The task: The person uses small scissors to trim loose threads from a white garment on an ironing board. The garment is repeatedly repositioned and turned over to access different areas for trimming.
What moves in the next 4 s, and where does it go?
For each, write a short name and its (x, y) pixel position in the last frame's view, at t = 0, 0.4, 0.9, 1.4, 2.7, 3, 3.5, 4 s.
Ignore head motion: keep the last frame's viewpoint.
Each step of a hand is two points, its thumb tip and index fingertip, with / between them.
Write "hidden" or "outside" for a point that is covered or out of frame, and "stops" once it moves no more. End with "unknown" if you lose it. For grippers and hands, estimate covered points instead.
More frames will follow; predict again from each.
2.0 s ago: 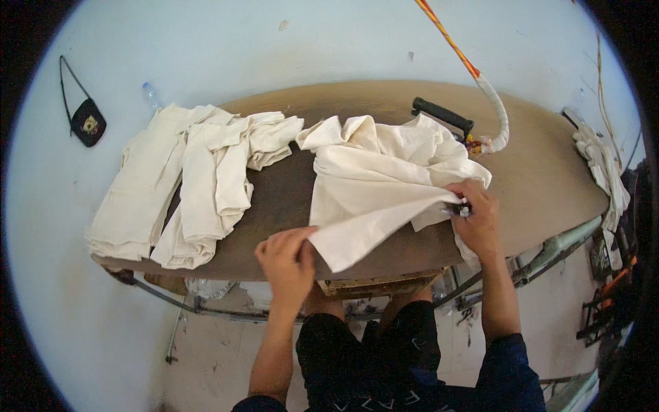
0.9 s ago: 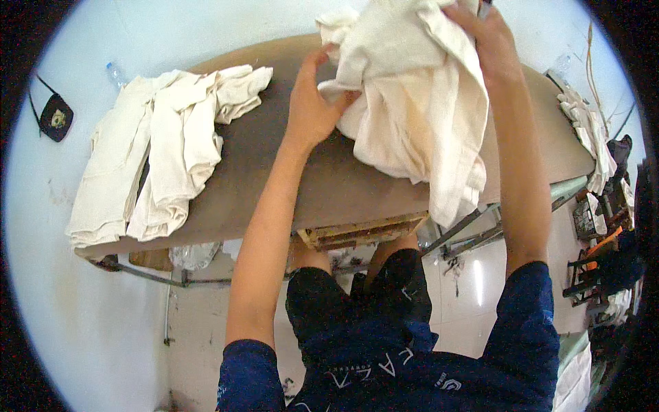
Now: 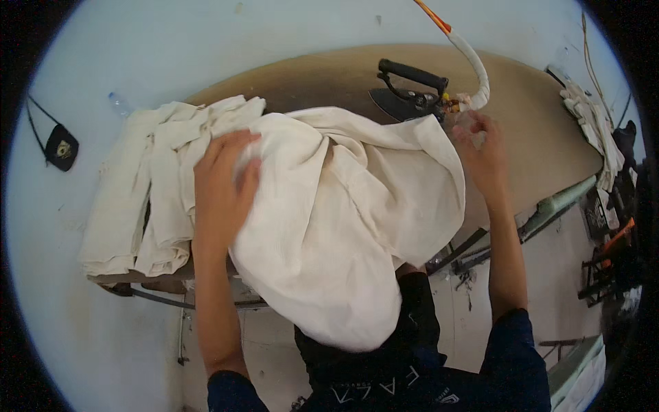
white short-sleeved shirt: (340, 211) (331, 194) (331, 179) (326, 192) (319, 192) stops
small black thread snips: (460, 129) (377, 189) (386, 182) (391, 174) (355, 204) (359, 204) (351, 202) (376, 212)
left hand: (257, 158)/(260, 135) (324, 228)/(291, 175) (332, 205)/(338, 190) (306, 216)/(303, 215) (297, 215)/(301, 218) (273, 248)/(276, 254) (278, 289)/(269, 285) (323, 200)/(309, 184)
right hand: (461, 127)/(472, 114) (374, 192)/(374, 176) (375, 185)/(382, 173) (374, 189)/(381, 172) (354, 215)/(347, 203) (361, 216)/(354, 200) (352, 212)/(345, 198) (368, 222)/(368, 197)

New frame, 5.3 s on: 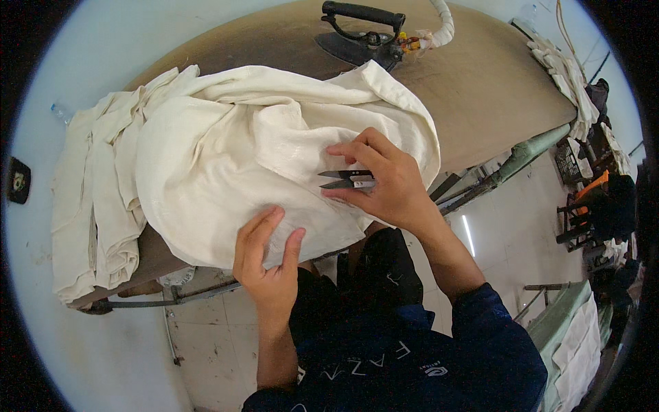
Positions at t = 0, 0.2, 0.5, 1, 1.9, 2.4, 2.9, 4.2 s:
white short-sleeved shirt: (283, 165) (282, 163) (281, 161) (287, 164) (282, 156) (294, 164) (296, 158) (305, 174)
small black thread snips: (348, 179) (362, 166) (367, 169) (366, 140) (325, 65) (407, 83) (371, 46) (415, 90)
left hand: (294, 229)/(279, 214) (268, 202)/(248, 184) (260, 189)/(250, 177) (278, 189)/(254, 171) (294, 226)/(294, 210) (231, 212)/(227, 200) (220, 204)/(197, 177) (287, 154)/(272, 112)
right hand: (338, 193)/(336, 157) (353, 178)/(344, 150) (361, 173)/(353, 155) (354, 150)/(361, 140) (306, 69)/(315, 68) (390, 84)/(403, 73) (338, 64)/(343, 40) (382, 97)/(399, 77)

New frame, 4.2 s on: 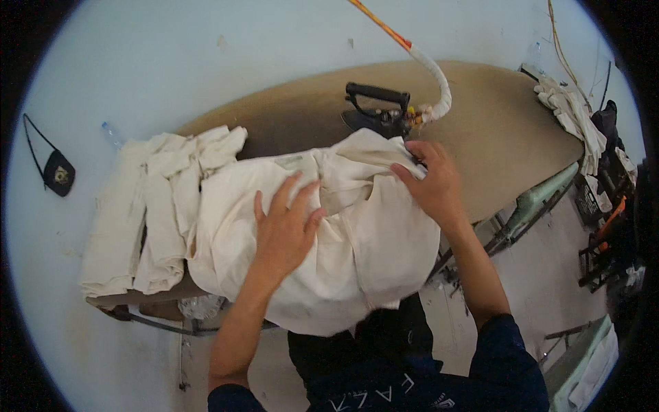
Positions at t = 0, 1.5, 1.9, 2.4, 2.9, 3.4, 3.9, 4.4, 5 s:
white short-sleeved shirt: (329, 229) (318, 219) (318, 230) (290, 233) (364, 211) (355, 214) (328, 207) (340, 198) (338, 184)
small black thread snips: (417, 160) (400, 170) (405, 183) (375, 208) (434, 99) (374, 196) (358, 132) (364, 139) (342, 205)
left hand: (316, 211)/(306, 177) (326, 228)/(313, 217) (282, 201)/(276, 207) (342, 202)/(339, 193) (278, 248)/(261, 230) (277, 238)/(262, 231) (260, 195)/(223, 174) (258, 185)/(252, 185) (301, 202)/(296, 194)
right hand: (391, 167)/(405, 149) (378, 174)/(387, 161) (404, 189)/(405, 177) (352, 225)/(354, 187) (425, 109)/(441, 83) (367, 205)/(375, 188) (349, 135)/(358, 111) (366, 145)/(372, 138) (344, 210)/(344, 197)

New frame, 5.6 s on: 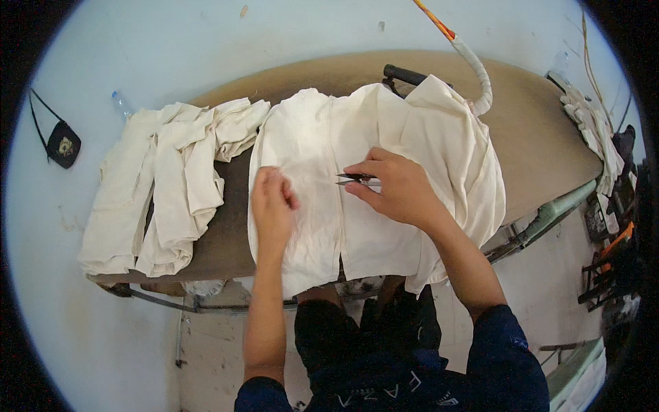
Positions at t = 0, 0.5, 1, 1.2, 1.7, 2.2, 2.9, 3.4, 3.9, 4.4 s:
white short-sleeved shirt: (373, 154) (373, 154) (373, 154) (373, 154) (368, 187) (375, 197) (382, 200) (388, 198) (386, 209) (394, 202)
small black thread snips: (358, 179) (372, 213) (360, 224) (363, 227) (367, 284) (373, 306) (406, 277) (460, 271) (420, 332) (438, 226)
left hand: (279, 173)/(286, 184) (341, 241)/(339, 226) (318, 221)/(318, 221) (299, 262)/(307, 263) (322, 291)/(321, 284) (337, 309)/(336, 307) (376, 327)/(367, 311) (335, 283)/(351, 261) (337, 287)/(327, 267) (369, 304)/(367, 268)
right hand: (354, 189)/(357, 176) (360, 223)/(361, 205) (356, 236)/(354, 218) (361, 240)/(358, 220) (359, 290)/(356, 278) (361, 308)/(363, 302) (387, 295)/(377, 271) (435, 277)/(427, 269) (407, 341)/(402, 335) (404, 243)/(406, 234)

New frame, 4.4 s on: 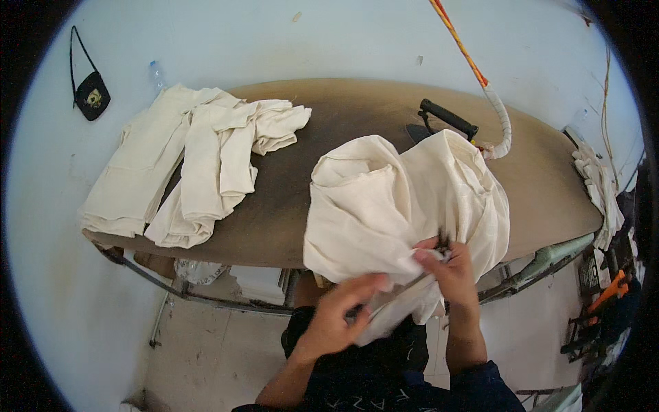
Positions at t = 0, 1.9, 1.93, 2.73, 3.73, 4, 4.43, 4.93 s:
white short-sleeved shirt: (404, 221) (391, 262) (387, 261) (332, 207) (381, 232) (374, 236) (378, 241) (378, 243)
small black thread snips: (444, 245) (461, 243) (459, 248) (558, 175) (428, 188) (435, 193) (429, 189) (430, 213)
left hand: (372, 310)/(376, 275) (319, 230)/(329, 228) (310, 222)/(322, 221) (176, 106)/(174, 115) (283, 246)/(264, 236) (247, 217)/(241, 217) (274, 221)/(266, 192) (283, 209)/(275, 203)
right hand: (412, 256)/(414, 249) (414, 268)/(422, 228) (414, 258)/(426, 221) (535, 174)/(535, 169) (419, 189)/(427, 182) (425, 194)/(432, 184) (417, 191)/(425, 182) (410, 219)/(418, 194)

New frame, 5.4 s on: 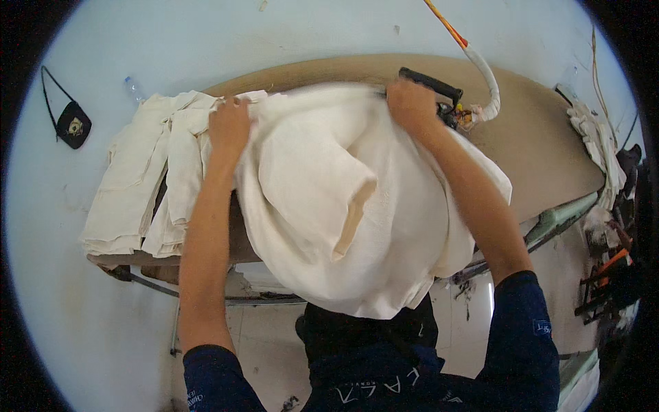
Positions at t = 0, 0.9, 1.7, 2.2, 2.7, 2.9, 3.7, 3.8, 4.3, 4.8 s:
white short-sleeved shirt: (360, 196) (371, 203) (364, 201) (367, 199) (377, 191) (377, 195) (378, 190) (379, 190) (375, 192) (370, 189)
small black thread snips: (414, 160) (389, 119) (388, 252) (420, 235) (445, 274) (458, 280) (412, 227) (414, 228) (396, 207) (377, 200)
left hand: (257, 107)/(250, 92) (336, 238)/(331, 223) (317, 230)/(317, 223) (329, 222)/(339, 203) (375, 216)/(381, 200) (372, 208)/(372, 200) (372, 212)/(379, 196) (374, 212)/(379, 197) (361, 194)/(360, 195) (361, 191)/(360, 195)
right hand: (399, 99)/(401, 98) (375, 122)/(379, 114) (367, 251)/(371, 251) (394, 226)/(397, 229) (419, 273)/(425, 270) (439, 283)/(444, 277) (405, 237)/(409, 216) (405, 236)/(408, 218) (393, 217)/(396, 203) (378, 207)/(379, 196)

